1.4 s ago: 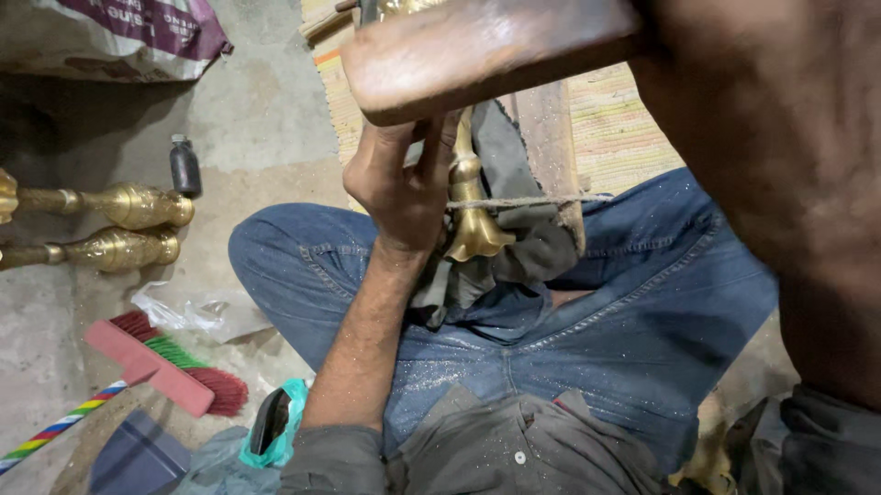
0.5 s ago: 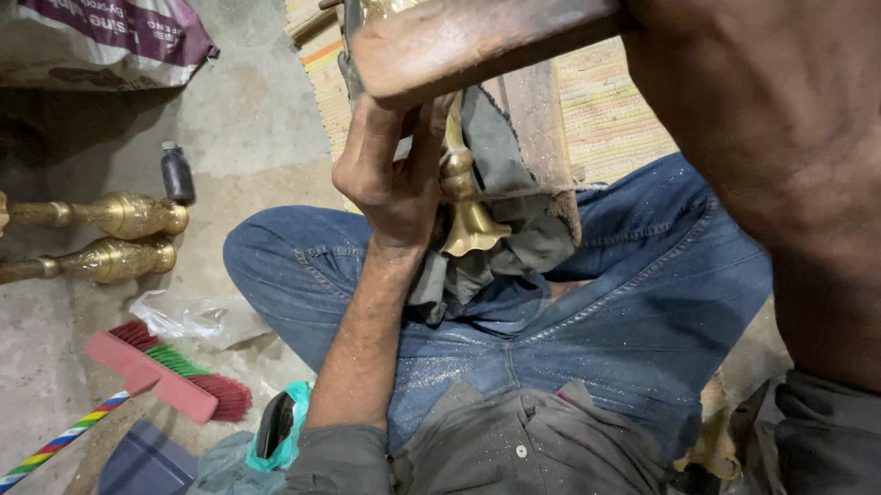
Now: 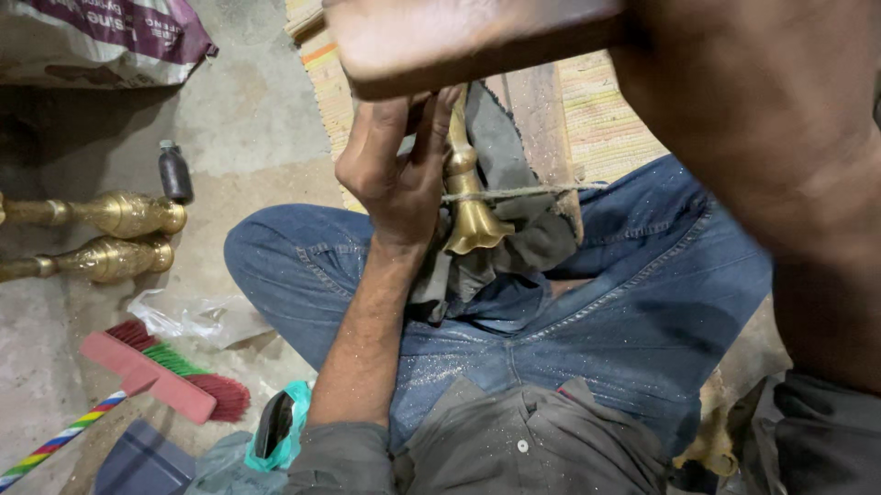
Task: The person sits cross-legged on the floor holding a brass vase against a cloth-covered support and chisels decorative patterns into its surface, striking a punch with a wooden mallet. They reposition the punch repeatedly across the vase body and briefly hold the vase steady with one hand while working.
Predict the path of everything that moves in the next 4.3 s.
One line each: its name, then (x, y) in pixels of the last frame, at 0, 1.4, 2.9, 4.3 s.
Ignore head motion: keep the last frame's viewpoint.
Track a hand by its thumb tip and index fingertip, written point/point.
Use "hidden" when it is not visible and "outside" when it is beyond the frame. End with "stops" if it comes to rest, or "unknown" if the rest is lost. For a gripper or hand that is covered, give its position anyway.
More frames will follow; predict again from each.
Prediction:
wooden mallet: (512, 33) (581, 3) (571, 10) outside
dark metal punch: hidden (445, 68) (463, 74) (471, 68)
left hand: (449, 96)/(406, 57) (467, 95)/(434, 55) (482, 97)/(449, 56) (490, 95)/(455, 53)
right hand: (623, 24)/(639, 34) (619, 10)/(635, 26) (632, 12)/(641, 19) outside

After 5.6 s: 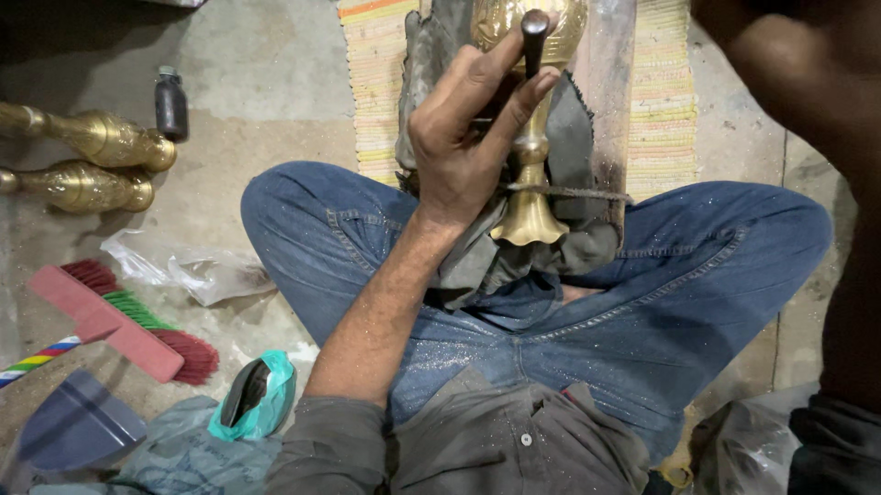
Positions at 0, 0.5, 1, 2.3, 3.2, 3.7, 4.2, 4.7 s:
wooden mallet: (652, 8) (663, 12) (673, 16) (644, 32) (695, 58) (753, 48) (674, 83) (648, 58)
dark metal punch: (533, 48) (538, 46) (536, 59) (532, 91) (356, 80) (362, 72) (368, 47) (367, 35)
left hand: (542, 96)/(525, 45) (545, 97)/(538, 39) (544, 94)/(535, 32) (542, 114)/(542, 68) (360, 77)/(348, 55) (370, 68)/(359, 47) (372, 19)/outside (381, 16)/outside
right hand: (700, 25)/(712, 27) (704, 27)/(718, 23) (723, 10)/(727, 17) (696, 39)/(717, 39) (647, 97)/(667, 75) (694, 32)/(706, 45) outside/(689, 3) (599, 23)/(611, 29)

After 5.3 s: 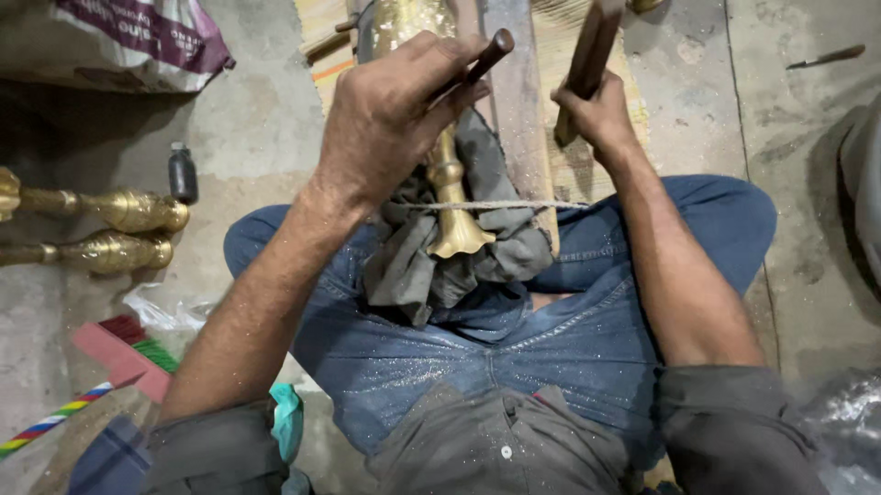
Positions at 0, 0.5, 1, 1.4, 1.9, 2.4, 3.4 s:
wooden mallet: (586, 66) (632, 50) (622, 57) (614, 59) (676, 70) (649, 62) (697, 49)
dark metal punch: (471, 73) (487, 53) (484, 56) stops
left hand: (480, 89)/(476, 48) (481, 80)/(488, 30) (484, 82)/(488, 35) (481, 80)/(492, 30) (480, 83)/(494, 30) (480, 86)/(490, 33) (483, 84)/(485, 36)
right hand: (533, 54)/(550, 41) (624, 47)/(628, 34) (635, 66)/(654, 63) (675, 80)/(667, 72) (679, 90)/(661, 71) (675, 79)/(668, 62) (695, 69)/(690, 66)

